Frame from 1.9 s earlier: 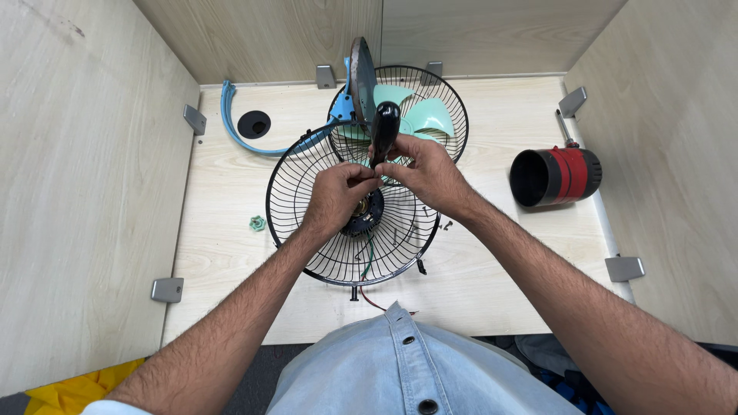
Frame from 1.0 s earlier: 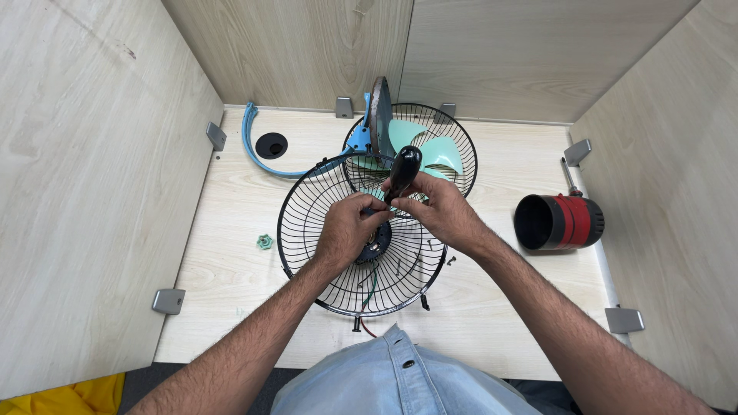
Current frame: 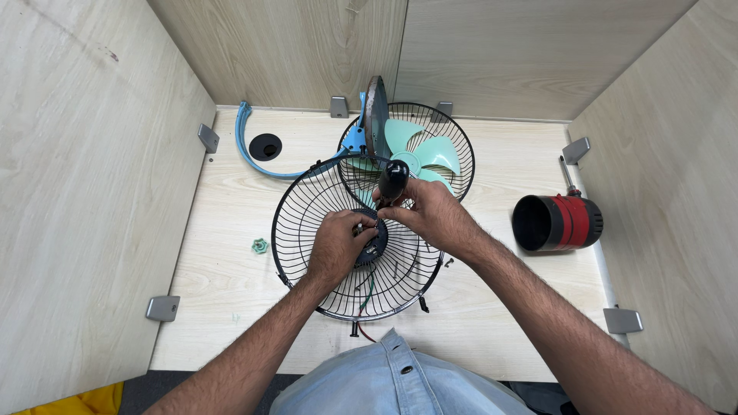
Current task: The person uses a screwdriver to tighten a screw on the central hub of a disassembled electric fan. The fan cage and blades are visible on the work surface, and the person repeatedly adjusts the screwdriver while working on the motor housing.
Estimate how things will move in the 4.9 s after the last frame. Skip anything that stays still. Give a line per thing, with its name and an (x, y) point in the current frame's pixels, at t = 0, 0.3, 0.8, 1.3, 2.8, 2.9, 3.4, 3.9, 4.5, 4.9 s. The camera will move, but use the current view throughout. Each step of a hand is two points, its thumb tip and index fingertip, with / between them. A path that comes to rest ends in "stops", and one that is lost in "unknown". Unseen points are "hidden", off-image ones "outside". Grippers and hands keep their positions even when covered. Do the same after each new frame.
left hand: (376, 234)/(370, 227) (376, 234)/(367, 228) (379, 234)/(375, 219) (381, 220)/(376, 219) (380, 219)/(373, 217) (379, 218)/(374, 218) (378, 219)/(374, 218) (383, 238)/(372, 219) (378, 234)/(369, 226) (376, 234)/(368, 226)

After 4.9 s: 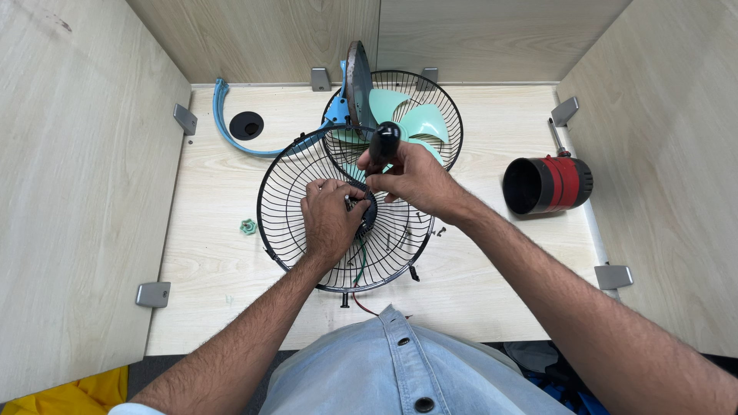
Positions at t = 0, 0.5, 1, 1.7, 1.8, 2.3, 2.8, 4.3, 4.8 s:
black-handled screwdriver: (379, 157) (375, 158) (370, 154) (372, 150) (371, 153) (380, 154) (375, 159) (370, 159) (365, 163)
left hand: (367, 207)/(359, 200) (374, 204)/(362, 195) (370, 192)/(367, 190) (370, 183)/(365, 183) (370, 185)/(365, 185) (369, 186)/(365, 189) (370, 187)/(361, 182) (363, 188)/(362, 188) (364, 187)/(358, 191)
right hand: (369, 180)/(367, 165) (362, 181)/(381, 165) (371, 176)/(367, 166) (367, 172)/(363, 156) (371, 174)/(363, 162) (365, 179)/(384, 166) (372, 180)/(363, 168) (363, 184)/(356, 164) (366, 182)/(360, 173)

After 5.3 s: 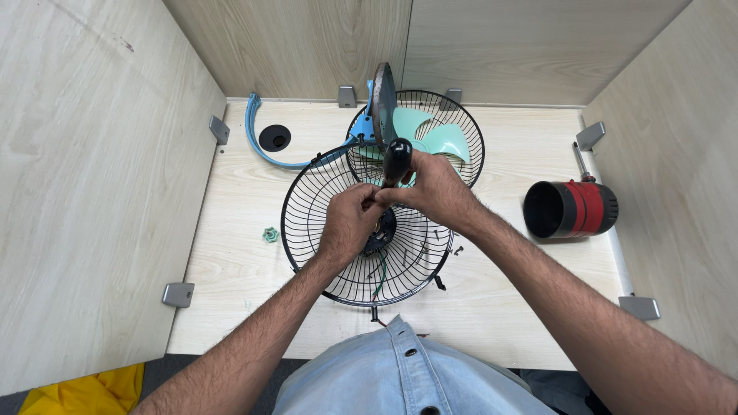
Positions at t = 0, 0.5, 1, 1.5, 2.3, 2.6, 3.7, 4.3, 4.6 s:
left hand: (385, 200)/(382, 203) (385, 200)/(382, 206) (381, 225)/(375, 204) (383, 225)/(376, 212) (384, 224)/(377, 212) (384, 225)/(377, 212) (391, 201)/(382, 200) stops
right hand: (384, 198)/(392, 182) (389, 201)/(394, 187) (395, 192)/(389, 179) (385, 194)/(402, 178) (386, 190)/(393, 176) stops

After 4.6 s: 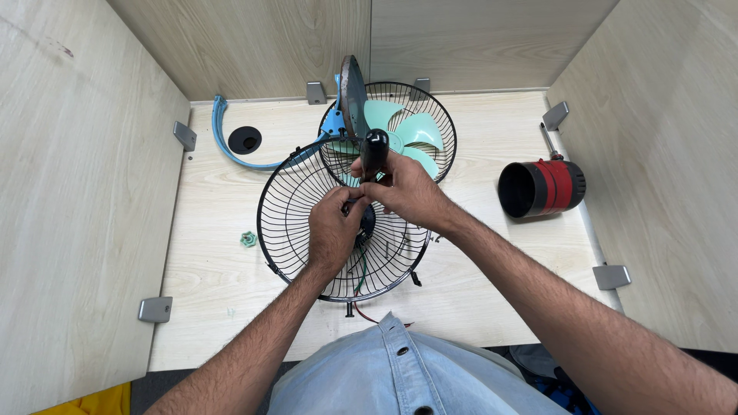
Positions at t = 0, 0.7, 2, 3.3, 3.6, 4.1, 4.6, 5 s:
left hand: (366, 200)/(361, 199) (366, 204)/(360, 203) (365, 214)/(359, 211) (366, 200)/(363, 201) (367, 208)/(362, 205) (366, 217)/(355, 211) (367, 208)/(358, 205) (366, 199)/(359, 202)

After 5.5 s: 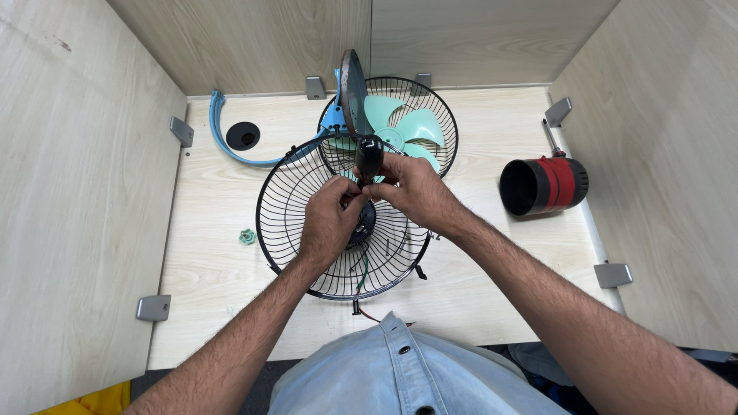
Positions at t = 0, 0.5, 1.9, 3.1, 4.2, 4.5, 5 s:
left hand: (364, 196)/(358, 199) (366, 207)/(360, 204) (366, 194)/(360, 201) (366, 198)/(361, 197) (362, 201)/(361, 201) (365, 203)/(362, 199) (366, 213)/(354, 206)

